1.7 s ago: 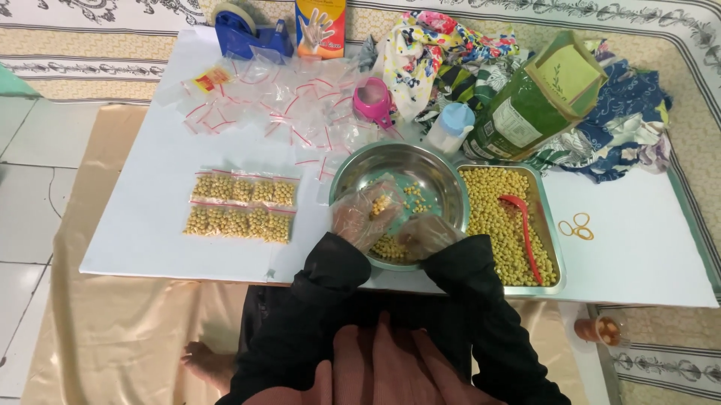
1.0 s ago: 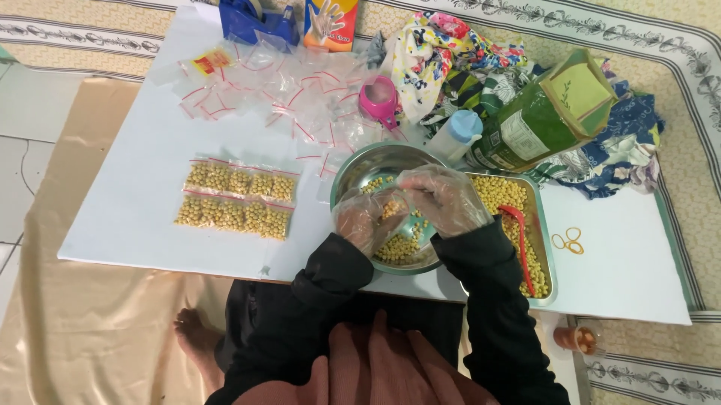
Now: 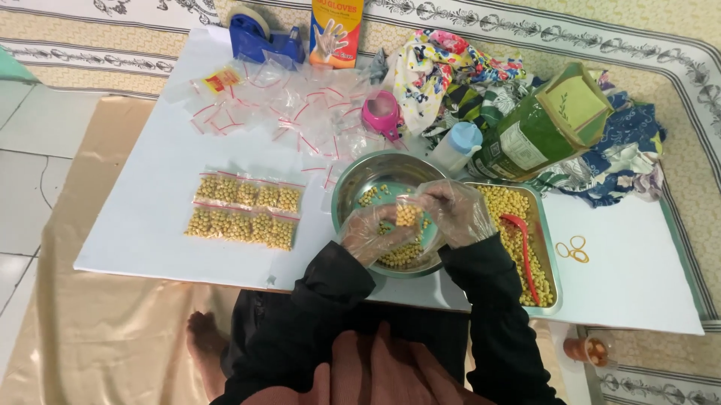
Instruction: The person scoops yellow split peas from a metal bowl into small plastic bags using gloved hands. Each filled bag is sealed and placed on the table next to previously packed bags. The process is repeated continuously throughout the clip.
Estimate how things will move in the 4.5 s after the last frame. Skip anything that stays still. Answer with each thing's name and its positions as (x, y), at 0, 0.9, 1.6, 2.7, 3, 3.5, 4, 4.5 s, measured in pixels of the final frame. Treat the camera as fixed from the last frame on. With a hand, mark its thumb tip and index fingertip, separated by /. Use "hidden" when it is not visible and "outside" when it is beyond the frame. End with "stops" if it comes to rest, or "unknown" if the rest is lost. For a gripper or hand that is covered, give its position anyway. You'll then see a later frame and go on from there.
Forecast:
small zip bag of yellow peas: (407, 213) (385, 207) (383, 208) (395, 207) stops
left hand: (418, 232)/(408, 219) (404, 217)/(393, 195) (401, 223)/(391, 196) (396, 206)/(393, 201) (403, 206)/(393, 202) stops
right hand: (419, 199)/(420, 201) (414, 219)/(411, 216) (400, 198)/(398, 196) (404, 202)/(406, 199) (400, 207)/(409, 210) (401, 203)/(404, 209) (403, 203)/(406, 201) (401, 211)/(406, 213)

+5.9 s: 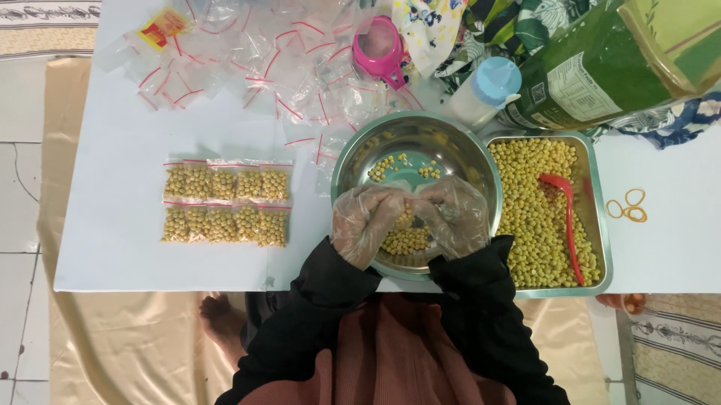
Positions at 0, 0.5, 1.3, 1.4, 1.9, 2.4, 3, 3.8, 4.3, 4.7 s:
small zip bag of yellow peas: (404, 214) (404, 195) (227, 199) (208, 200) (175, 206) (178, 219) stops
small zip bag of yellow peas: hidden hidden hidden hidden hidden hidden hidden (349, 89) (348, 93) (392, 174)
left hand: (402, 203)/(410, 197) (416, 223)/(407, 183) (168, 250)/(124, 234) (146, 251)/(112, 234) (162, 231)/(136, 216) (149, 243)/(121, 229) (394, 274)/(385, 245) (397, 192)/(383, 159) (388, 189)/(378, 175) (402, 210)/(385, 171)
right hand: (410, 205)/(420, 192) (428, 195)/(418, 182) (214, 188)/(222, 189) (196, 194)/(198, 190) (169, 193)/(171, 189) (219, 159)/(216, 153) (401, 205)/(403, 178) (349, 107)/(343, 70) (363, 92)/(362, 81) (406, 178)/(407, 175)

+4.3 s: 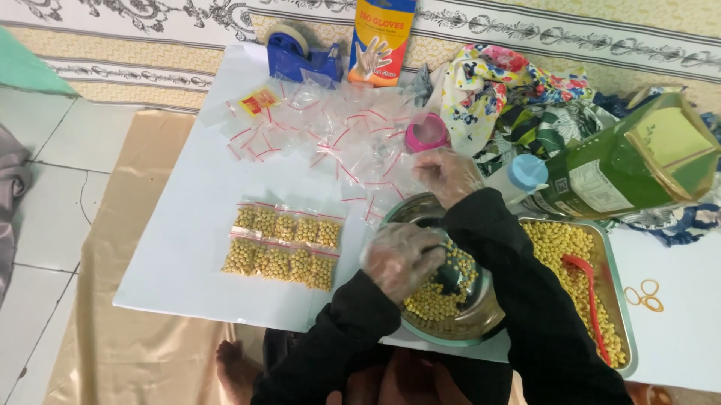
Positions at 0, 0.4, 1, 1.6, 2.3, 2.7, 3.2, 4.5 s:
small zip bag of yellow peas: (406, 173) (455, 239) (488, 294) (475, 293) (454, 281) (428, 262) stops
left hand: (447, 252)/(439, 239) (471, 267)/(460, 234) (489, 295)/(475, 291) (504, 301)/(492, 265) (472, 294)/(473, 270) (448, 276)/(433, 243) (452, 279)/(439, 245) (452, 275)/(445, 247)
right hand: (418, 174)/(417, 166) (460, 246)/(459, 243) (502, 310)/(521, 286) (484, 300)/(491, 290) (467, 295)/(470, 275) (429, 322)/(436, 285) (430, 332)/(424, 313) (452, 270)/(445, 263)

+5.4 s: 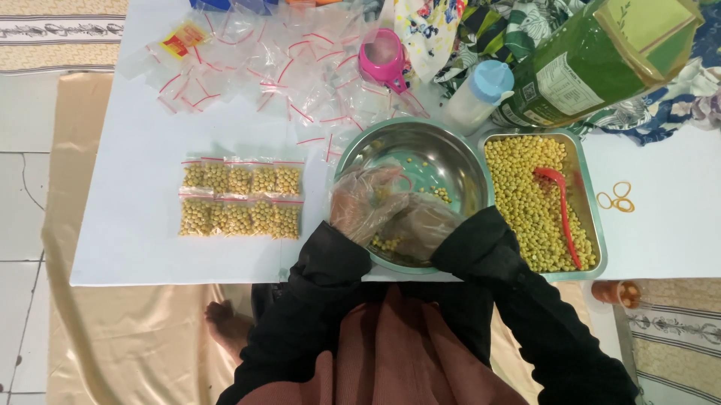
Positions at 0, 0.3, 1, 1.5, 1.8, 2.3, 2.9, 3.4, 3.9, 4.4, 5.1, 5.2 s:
small zip bag of yellow peas: (389, 191) (390, 194) (392, 195) (391, 197) (389, 196) (390, 193) (391, 196) (401, 193) (419, 172) (409, 176) (403, 186) (403, 187)
left hand: (408, 201)/(399, 170) (405, 200)/(398, 176) (413, 205)/(405, 172) (412, 206)/(402, 177) (409, 202)/(405, 172) (403, 198)/(399, 174) (409, 196)/(399, 180) (414, 198)/(401, 167) (419, 190)/(410, 167) (418, 188)/(414, 173) (422, 213)/(417, 170) (420, 195)/(418, 170)
right hand: (394, 248)/(387, 231) (418, 236)/(415, 216) (423, 190)/(420, 189) (415, 184)/(406, 180) (430, 216)/(431, 192) (407, 245)/(408, 215) (400, 188)/(395, 181) (387, 211)/(402, 186) (416, 187)/(415, 166) (416, 198)/(428, 164) (415, 178)/(425, 176) (411, 182)/(423, 180)

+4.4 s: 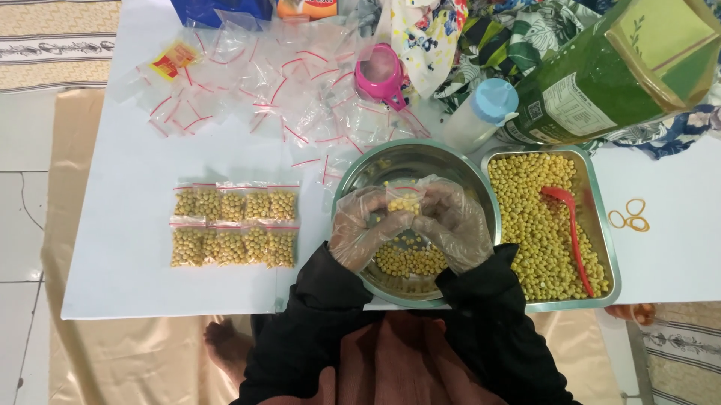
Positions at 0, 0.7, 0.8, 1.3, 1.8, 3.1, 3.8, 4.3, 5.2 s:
small zip bag of yellow peas: (403, 202) (395, 217) (395, 220) (379, 224) (388, 233) (393, 230) (375, 224) (387, 228) (400, 225)
left hand: (412, 219)/(408, 202) (417, 242)/(411, 197) (414, 224)/(412, 199) (405, 236)/(392, 198) (423, 252)/(412, 206) (425, 241)/(410, 219) (410, 238)/(392, 193) (423, 236)/(412, 210) (422, 243)/(409, 200)
right hand: (412, 222)/(424, 187) (406, 214)/(418, 209) (401, 220)/(415, 215) (426, 209)/(427, 188) (411, 239)/(413, 228) (401, 232)/(402, 217) (396, 233)/(398, 214) (418, 221)/(420, 220) (415, 224)/(418, 218)

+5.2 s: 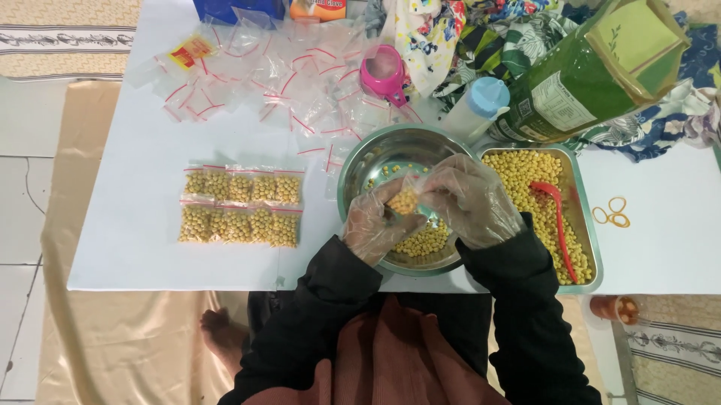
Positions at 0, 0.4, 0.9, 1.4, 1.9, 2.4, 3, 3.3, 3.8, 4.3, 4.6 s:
left hand: (424, 218)/(413, 179) (416, 206)/(405, 180) (414, 203)/(400, 178) (418, 205)/(404, 182) (423, 208)/(417, 182) (421, 209)/(418, 182) (424, 209)/(411, 184) (426, 207)/(405, 182) (429, 206)/(411, 186) (423, 208)/(407, 186) (423, 212)/(408, 187)
right hand: (419, 195)/(422, 191) (435, 188)/(437, 179) (411, 232)/(412, 224) (441, 193)/(436, 186) (422, 181)/(410, 178) (420, 181)/(407, 182) (439, 184)/(437, 173) (418, 227)/(422, 196) (416, 214)/(420, 195) (413, 214)/(425, 206) (412, 220)/(419, 207)

